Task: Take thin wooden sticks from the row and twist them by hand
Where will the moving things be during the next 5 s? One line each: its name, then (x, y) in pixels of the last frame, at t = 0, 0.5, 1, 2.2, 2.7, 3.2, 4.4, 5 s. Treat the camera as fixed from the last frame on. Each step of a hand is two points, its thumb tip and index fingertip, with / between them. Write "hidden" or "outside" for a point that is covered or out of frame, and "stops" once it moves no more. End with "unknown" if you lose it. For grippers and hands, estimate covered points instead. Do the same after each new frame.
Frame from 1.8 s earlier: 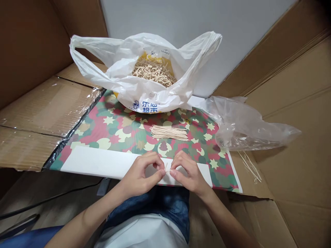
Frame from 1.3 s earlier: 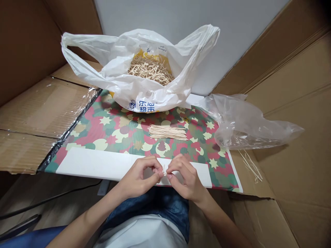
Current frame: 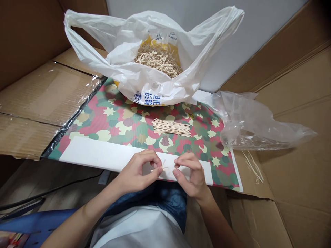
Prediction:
thin beige twisted stick: (166, 167) (163, 164) (164, 163) (165, 173) (168, 172) (169, 174) (167, 182) (167, 183)
left hand: (162, 169)/(160, 173) (160, 165)/(159, 168) (161, 163)/(160, 166) (156, 172)/(155, 171) (160, 175)/(161, 175) (164, 178)/(166, 178) (160, 179)/(163, 179) (161, 182)/(165, 182)
right hand: (176, 170)/(177, 164) (182, 199)/(180, 201) (168, 191)/(165, 186) (177, 173)/(175, 175) (177, 175)/(175, 175) (173, 178)/(172, 178) (176, 180)/(176, 173) (169, 186)/(170, 176)

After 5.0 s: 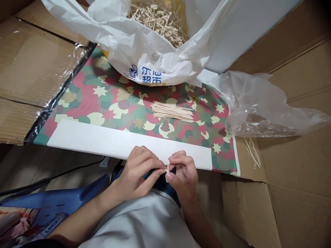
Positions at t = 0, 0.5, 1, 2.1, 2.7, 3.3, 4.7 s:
thin beige twisted stick: (168, 169) (170, 171) (170, 171) (168, 176) (163, 166) (165, 164) (167, 179)
left hand: (160, 169)/(165, 169) (162, 169)/(166, 170) (162, 170)/(166, 170) (160, 169)/(167, 171) (159, 166)/(160, 167) (160, 163)/(163, 163) (161, 178)/(162, 182)
right hand: (169, 173)/(171, 163) (170, 174)/(170, 165) (171, 174)/(176, 158) (175, 176)/(172, 172) (171, 171)/(168, 172) (171, 165)/(172, 171) (173, 173)/(174, 179)

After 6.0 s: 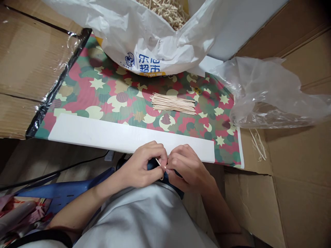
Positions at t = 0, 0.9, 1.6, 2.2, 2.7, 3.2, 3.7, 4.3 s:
thin beige twisted stick: (162, 169) (164, 160) (163, 163) (163, 165) (165, 169) (167, 174) (170, 158) (167, 163)
left hand: (162, 167)/(164, 169) (165, 161)/(164, 164) (163, 160)/(162, 165) (164, 165)/(163, 167) (163, 169)/(163, 171) (165, 179)/(165, 181) (167, 161)/(169, 160) (162, 162)/(154, 170)
right hand: (171, 167)/(172, 174) (173, 164)/(176, 155) (178, 159)/(180, 151) (170, 161)/(171, 167) (167, 168)/(169, 170) (170, 173)/(174, 179) (172, 165)/(171, 167) (167, 164)/(170, 168)

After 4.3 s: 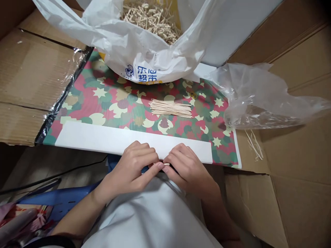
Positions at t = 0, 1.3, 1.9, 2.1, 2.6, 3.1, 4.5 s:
thin beige twisted stick: (165, 164) (164, 158) (163, 152) (163, 150) (162, 150) (165, 155) (163, 154)
left hand: (161, 163)/(154, 171) (159, 158)/(156, 159) (155, 152)/(156, 153) (161, 154)/(157, 148) (156, 150)/(158, 150) (160, 154)/(160, 157) (159, 153)/(158, 155)
right hand: (166, 165)/(169, 169) (171, 158)/(172, 169) (172, 155)/(170, 157) (170, 153)/(168, 156) (172, 150)/(170, 147) (168, 150)/(167, 150) (188, 147)/(187, 141)

